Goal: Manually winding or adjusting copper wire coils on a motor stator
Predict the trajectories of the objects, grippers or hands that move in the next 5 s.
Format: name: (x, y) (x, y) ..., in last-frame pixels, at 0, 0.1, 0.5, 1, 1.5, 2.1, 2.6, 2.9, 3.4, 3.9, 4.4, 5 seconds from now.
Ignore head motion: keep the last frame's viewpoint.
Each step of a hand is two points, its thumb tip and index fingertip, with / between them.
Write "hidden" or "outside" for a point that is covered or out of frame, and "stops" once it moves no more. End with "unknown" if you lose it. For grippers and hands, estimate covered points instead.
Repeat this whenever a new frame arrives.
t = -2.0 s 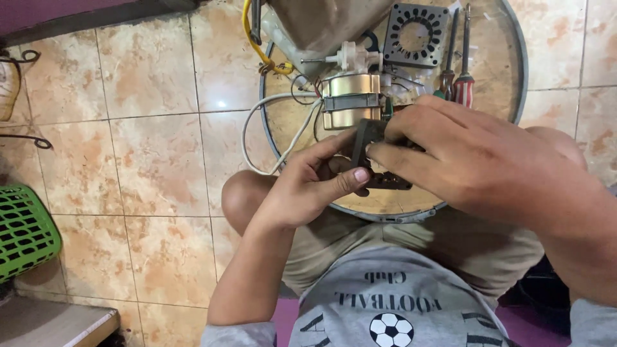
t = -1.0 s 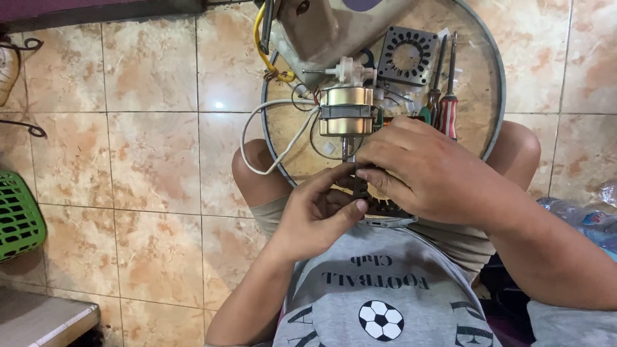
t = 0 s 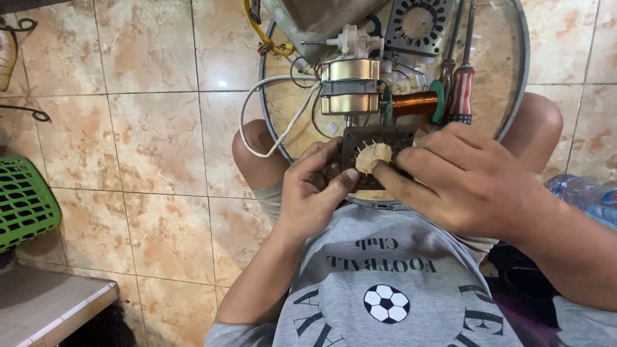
dark square motor stator: (376, 159) (376, 160) (376, 166) (375, 154) (375, 150) (383, 164) (375, 162) (365, 161) (364, 156) (367, 150) (366, 149) (381, 166)
left hand: (352, 177)/(351, 143) (351, 178)/(349, 146) (348, 180)/(351, 149) (343, 177)/(347, 143) (347, 175)/(346, 138) (351, 183)/(356, 147) (354, 183)/(353, 146) (343, 178)/(342, 141) (336, 171)/(335, 139) (338, 170)/(343, 140) (339, 169)/(344, 137) (350, 181)/(360, 150)
right hand: (397, 172)/(378, 164) (400, 171)/(380, 165) (383, 199)/(366, 161) (373, 195)/(373, 168) (386, 169)/(389, 163) (370, 159)/(367, 142) (356, 159)/(362, 142) (375, 157)/(360, 150) (372, 175)/(354, 149) (376, 176)/(363, 164) (365, 185)/(363, 174) (360, 159)/(363, 144)

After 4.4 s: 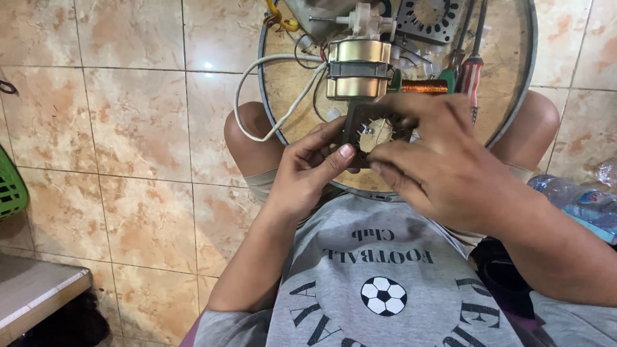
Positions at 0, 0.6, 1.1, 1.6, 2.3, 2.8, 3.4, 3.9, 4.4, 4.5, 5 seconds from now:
dark square motor stator: (377, 135) (392, 153) (374, 149) (373, 147) (380, 142) (382, 141) (385, 142) (385, 147) (373, 144) (373, 144) (382, 141)
left hand: (346, 155)/(352, 123) (358, 168)/(368, 137) (350, 161)/(354, 132) (345, 161)/(348, 129) (346, 162)/(356, 131) (347, 161)/(351, 127) (355, 166)/(361, 130) (356, 168)/(363, 130) (348, 156)/(348, 121) (345, 157)/(345, 123) (345, 156)/(354, 127)
right hand: (376, 171)/(375, 160) (372, 144)/(377, 128) (387, 155)/(373, 144) (395, 159)/(374, 143) (382, 177)/(378, 154) (391, 151)/(388, 129) (379, 150)/(377, 144) (377, 143)/(371, 126) (395, 155)/(372, 138) (399, 155)/(373, 138) (380, 174)/(373, 144)

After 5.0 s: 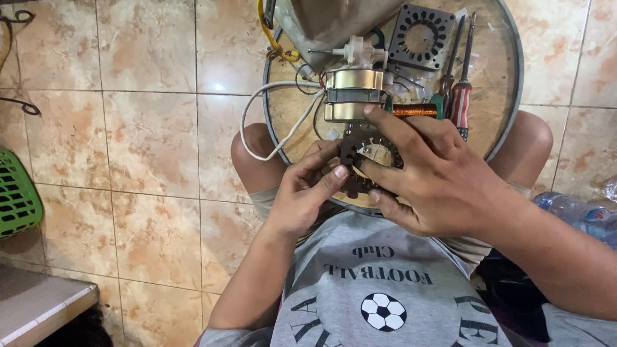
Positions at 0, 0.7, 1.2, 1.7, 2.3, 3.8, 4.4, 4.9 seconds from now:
dark square motor stator: (376, 161) (376, 157) (379, 157) (379, 162) (360, 153) (370, 153) (368, 149) (380, 165)
left hand: (341, 174)/(350, 147) (345, 174)/(350, 142) (347, 173)/(354, 143) (343, 172)/(356, 148) (346, 171)/(342, 137) (341, 171)/(347, 141) (339, 169)/(341, 137) (350, 182)/(355, 148)
right hand: (374, 192)/(367, 164) (384, 170)/(381, 153) (377, 156)/(366, 147) (373, 161)/(368, 146) (400, 167)/(387, 156) (372, 186)/(369, 160) (393, 167)/(378, 154) (386, 144)/(365, 136)

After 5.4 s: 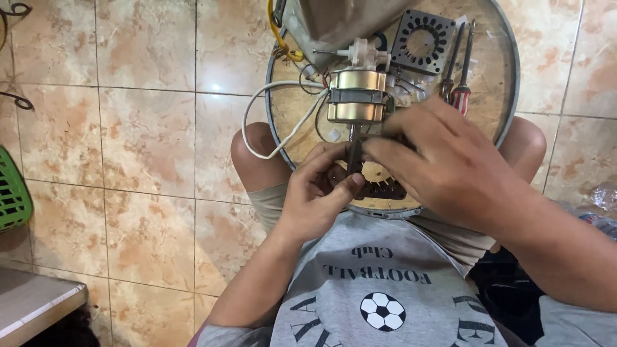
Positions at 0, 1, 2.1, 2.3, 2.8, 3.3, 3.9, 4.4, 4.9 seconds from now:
dark square motor stator: (379, 167) (381, 156) (383, 166) (377, 164) (379, 164) (380, 160) (382, 156) (373, 143) (384, 162)
left hand: (357, 182)/(358, 153) (349, 175)/(356, 145) (360, 182)/(362, 150) (355, 176)/(356, 147) (349, 178)/(356, 148) (349, 176)/(353, 144) (351, 172)/(355, 140) (345, 162)/(347, 129) (352, 178)/(359, 143)
right hand: (384, 150)/(371, 140) (388, 181)/(378, 165) (376, 169)/(369, 148) (389, 154)/(376, 145) (388, 192)/(369, 161) (387, 167)/(385, 144) (391, 178)/(382, 167) (391, 168)/(385, 159) (371, 147)/(376, 133)

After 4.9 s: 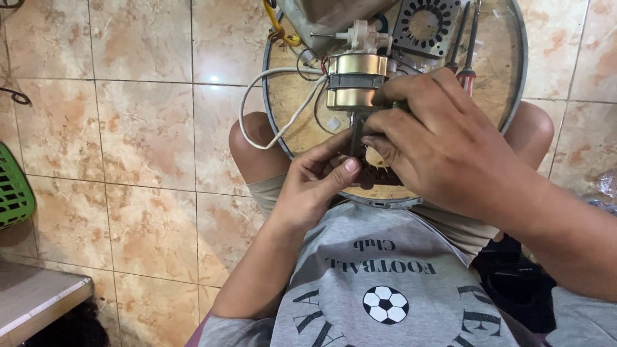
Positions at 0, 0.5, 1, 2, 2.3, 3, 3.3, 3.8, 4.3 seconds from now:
dark square motor stator: (385, 151) (379, 158) (376, 158) (375, 144) (384, 152) (378, 155) (372, 151) (386, 146) (386, 142)
right hand: (370, 136)/(375, 121) (376, 141)/(371, 132) (398, 181)/(370, 148) (389, 168)/(387, 149) (373, 153)/(370, 141) (382, 143)/(374, 138) (399, 166)/(371, 146) (382, 178)/(373, 149) (385, 171)/(385, 156)

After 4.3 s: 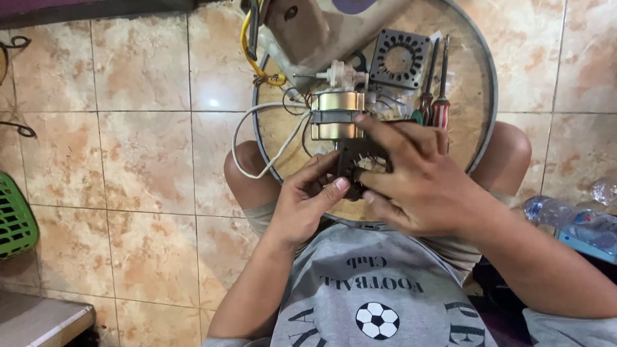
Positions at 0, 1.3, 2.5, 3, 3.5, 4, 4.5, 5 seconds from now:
dark square motor stator: (370, 168) (365, 166) (368, 171) (361, 166) (372, 182) (377, 183) (357, 176) (357, 180)
right hand: (369, 195)/(369, 181) (367, 184)/(364, 170) (364, 173)/(357, 165) (371, 177)/(356, 163) (362, 176)/(364, 145) (365, 177)/(371, 146) (388, 177)/(374, 160) (369, 191)/(346, 159)

